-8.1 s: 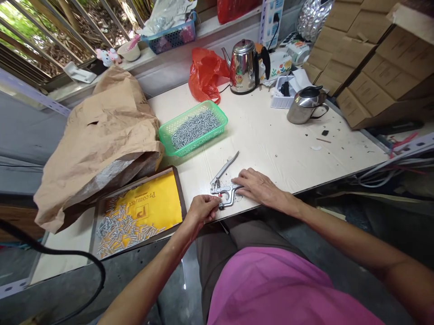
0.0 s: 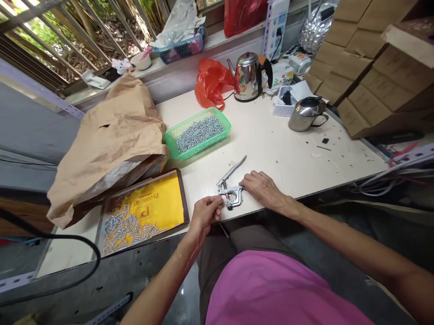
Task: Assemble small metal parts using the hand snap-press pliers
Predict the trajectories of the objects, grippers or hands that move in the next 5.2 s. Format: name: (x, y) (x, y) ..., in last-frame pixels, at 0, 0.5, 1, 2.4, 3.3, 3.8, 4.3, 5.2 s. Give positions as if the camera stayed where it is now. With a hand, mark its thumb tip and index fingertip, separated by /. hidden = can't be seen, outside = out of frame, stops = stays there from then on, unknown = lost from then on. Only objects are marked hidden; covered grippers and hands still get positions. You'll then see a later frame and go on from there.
silver snap-press pliers: (231, 188) (229, 188) (229, 187) (236, 192) (238, 192) (231, 188) (232, 191) (219, 200)
left hand: (226, 197)/(222, 201) (232, 196)/(226, 204) (229, 196)/(224, 206) (238, 206)/(232, 215) (234, 202)/(229, 214) (233, 201)/(228, 184) (232, 195)/(230, 191) (254, 218)/(251, 204)
right hand: (245, 185)/(243, 187) (245, 185)/(243, 187) (246, 185)/(244, 188) (243, 167)/(244, 171) (251, 193)/(249, 178) (239, 200)/(233, 182) (238, 192)/(238, 190) (214, 208)/(216, 209)

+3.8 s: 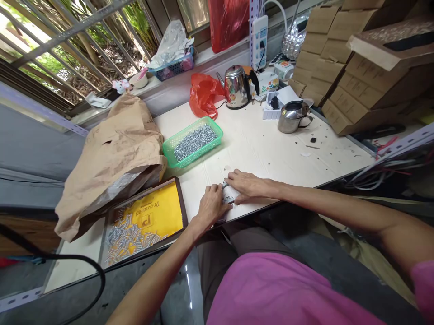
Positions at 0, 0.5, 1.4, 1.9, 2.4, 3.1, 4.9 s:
silver snap-press pliers: (227, 192) (229, 195) (216, 205) (220, 209) (221, 206) (221, 206) hidden
left hand: (230, 204)/(225, 188) (229, 199)/(227, 195) (251, 220)/(247, 206) (245, 211)/(247, 206) (157, 230)/(164, 230) (149, 244)/(153, 249) (211, 217)/(213, 217)
right hand: (236, 203)/(229, 186) (234, 196)/(234, 193) (212, 213)/(214, 213) (190, 187)/(191, 188) (219, 178)/(219, 174) (237, 209)/(232, 200) unknown

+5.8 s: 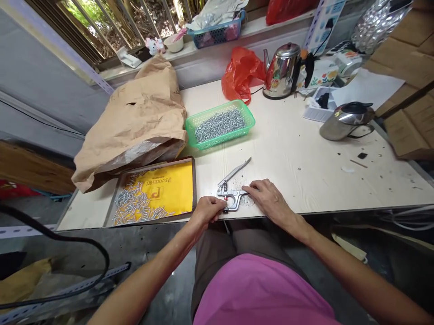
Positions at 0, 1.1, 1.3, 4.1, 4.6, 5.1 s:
silver snap-press pliers: (232, 190) (232, 195) (234, 195) (226, 198) stops
left hand: (229, 202)/(223, 209) (228, 208)/(223, 217) (229, 204)/(226, 205) (144, 201)/(149, 202) (154, 203)/(155, 202) (234, 236)/(238, 232)
right hand: (252, 194)/(243, 188) (252, 198)/(248, 181) (251, 198)/(250, 184) (230, 211)/(230, 220) unknown

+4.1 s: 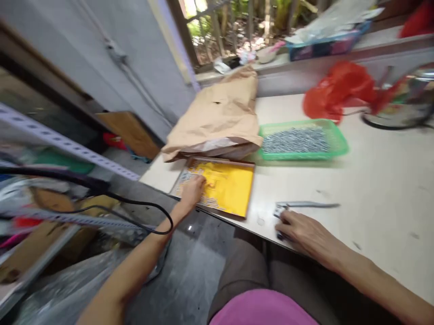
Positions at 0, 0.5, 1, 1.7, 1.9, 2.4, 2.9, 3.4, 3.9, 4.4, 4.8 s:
silver snap-press pliers: (292, 215) (290, 219) (288, 223) (319, 216) (322, 215) (320, 215) (319, 217) (323, 218) (336, 221) (334, 223) (355, 224)
left hand: (204, 183)/(206, 185) (222, 189)/(220, 189) (290, 258)/(293, 256) (286, 212)/(278, 214) (289, 214)/(279, 215) (284, 219)/(277, 221) (289, 227)/(280, 230) (290, 228)/(280, 228) (291, 227)/(281, 229) (289, 224)/(279, 229) (307, 225)/(314, 205)

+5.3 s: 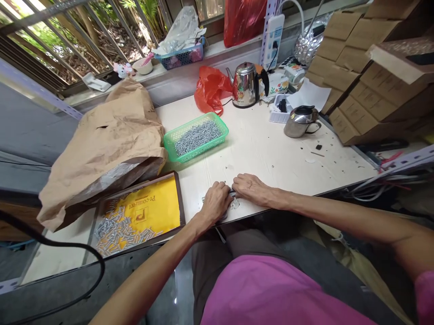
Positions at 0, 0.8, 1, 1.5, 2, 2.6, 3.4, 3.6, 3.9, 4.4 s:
silver snap-press pliers: (232, 192) (211, 202) (207, 208) (178, 230) (178, 230) (178, 230) (178, 230) (191, 215) (211, 204) (218, 194)
left hand: (232, 196)/(230, 194) (247, 212)/(249, 202) (248, 212)/(248, 202) (168, 235)/(173, 229) (128, 230)/(130, 231) (136, 224)/(140, 222) (147, 229)/(148, 228) (188, 218)/(186, 218) (209, 207)/(204, 214) (216, 208)/(210, 214)
right hand: (235, 194)/(237, 192) (230, 173)/(230, 172) (212, 197)/(213, 196) (191, 196)/(191, 197) (196, 158)/(194, 151) (141, 219)/(143, 215) (163, 208)/(158, 206) (209, 205)/(211, 207) (235, 202)/(233, 205) (236, 198)/(235, 202)

